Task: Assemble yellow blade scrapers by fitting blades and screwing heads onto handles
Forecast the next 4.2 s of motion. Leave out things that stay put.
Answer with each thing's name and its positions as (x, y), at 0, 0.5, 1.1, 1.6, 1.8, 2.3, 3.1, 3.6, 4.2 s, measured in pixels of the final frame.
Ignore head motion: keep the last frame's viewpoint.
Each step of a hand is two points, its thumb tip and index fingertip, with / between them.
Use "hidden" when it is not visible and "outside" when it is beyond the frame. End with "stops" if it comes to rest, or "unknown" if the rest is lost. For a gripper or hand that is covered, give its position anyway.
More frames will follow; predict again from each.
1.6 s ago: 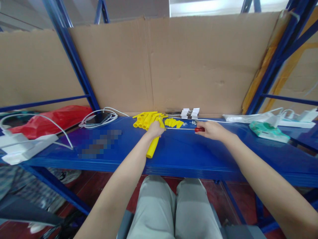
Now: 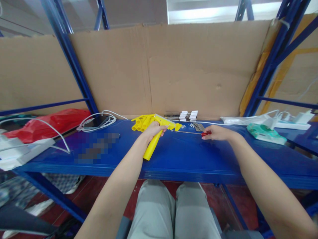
red-handled screwdriver: (204, 134) (202, 136) (197, 132) (197, 133) (197, 133) (197, 134) (194, 134) (193, 133) (192, 134)
left hand: (168, 127)/(166, 129) (168, 129)/(166, 130) (160, 128)/(160, 130) (162, 131)/(161, 133) (162, 131)/(161, 132) (162, 131)/(161, 132) (161, 133)/(160, 134) stops
right hand: (200, 139)/(206, 139) (199, 140)/(204, 141) (194, 137)/(198, 136) (194, 138)/(200, 139) (194, 138)/(199, 139) (194, 139)/(199, 141) (192, 135)/(195, 139) (191, 135)/(193, 135) (190, 135)/(192, 136)

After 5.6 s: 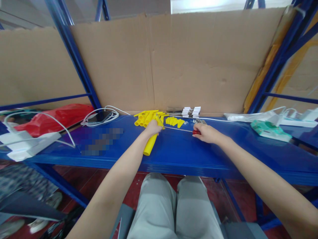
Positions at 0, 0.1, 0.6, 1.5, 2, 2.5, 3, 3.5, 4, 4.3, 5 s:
red-handled screwdriver: (195, 132) (195, 131) (195, 131) (197, 127) (196, 128) (196, 128) (197, 128) (197, 128) (195, 134) (201, 134) (201, 134)
left hand: (161, 129)/(162, 131) (161, 129)/(162, 131) (162, 129)/(162, 130) (163, 129)/(163, 130) (162, 128)/(162, 130) (162, 129)/(161, 129) (163, 128)/(162, 129) (163, 127)/(162, 128) (164, 127)/(163, 129) (166, 128)/(164, 129) (169, 129)/(167, 130)
right hand: (194, 133)/(194, 133) (195, 132)/(194, 130) (194, 132)/(195, 131) (199, 128)/(196, 125) (198, 130)/(196, 129) (197, 129)/(195, 128) (197, 129)/(195, 127) (198, 130)/(197, 127) (195, 136)/(193, 135) (177, 129)/(176, 129) (173, 127)/(171, 129)

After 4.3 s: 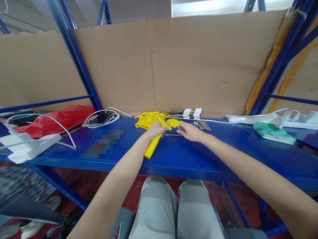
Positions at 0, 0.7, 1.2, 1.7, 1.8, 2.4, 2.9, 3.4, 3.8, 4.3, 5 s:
left hand: (167, 130)/(165, 131) (170, 131)/(168, 132) (171, 132)/(169, 133) (172, 133)/(170, 133) (172, 134)/(170, 133) (172, 131)/(171, 131) (170, 131)/(169, 132) (170, 132)/(170, 133) (171, 129)/(169, 129) (173, 130)/(171, 129) (175, 128)/(171, 129)

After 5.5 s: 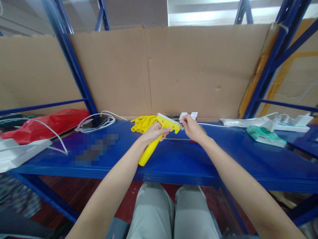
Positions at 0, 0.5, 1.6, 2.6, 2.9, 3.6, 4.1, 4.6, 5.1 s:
right hand: (183, 121)/(182, 123) (176, 127)/(175, 128) (174, 128)/(174, 128) (174, 128)/(172, 128) (173, 128)/(174, 128) (173, 127)/(177, 124) (172, 128)/(175, 126) (172, 127)/(176, 125) (173, 128)/(171, 129)

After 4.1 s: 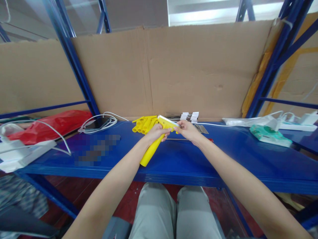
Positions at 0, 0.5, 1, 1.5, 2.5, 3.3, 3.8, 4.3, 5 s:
metal scraper blade: (169, 121) (170, 120) (167, 121) (168, 123) (169, 125) (168, 124) (169, 124) (172, 126) (169, 126)
left hand: (175, 130)/(169, 132) (176, 129)/(168, 132) (174, 131)/(168, 133) (172, 133)/(168, 136) stops
right hand: (173, 128)/(176, 126) (173, 127)/(177, 125) (175, 128)/(172, 129) (175, 130)/(173, 132) (175, 136)/(176, 137) (174, 132)/(173, 134) (174, 131)/(173, 133) (175, 133)/(175, 137) (173, 134)/(172, 136)

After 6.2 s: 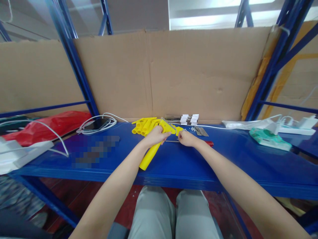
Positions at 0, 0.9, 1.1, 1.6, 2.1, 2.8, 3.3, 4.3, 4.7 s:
yellow scraper handle: (154, 149) (157, 140) stops
metal scraper blade: (169, 125) hidden hidden (179, 138) (181, 136) stops
left hand: (171, 133)/(166, 139) (168, 138)/(173, 132) (168, 139)/(173, 132) (168, 139)/(177, 132) (168, 135)/(174, 129) (170, 136)/(175, 129) (172, 138)/(177, 132) (173, 137)/(178, 130) (171, 136)/(176, 128)
right hand: (180, 137)/(178, 140) (178, 134)/(178, 136) (178, 136)/(177, 136) (177, 136)/(177, 137) (179, 133)/(179, 133) (178, 132)/(180, 134) (179, 134)/(178, 134) (179, 129)/(181, 133) (175, 128)/(182, 133)

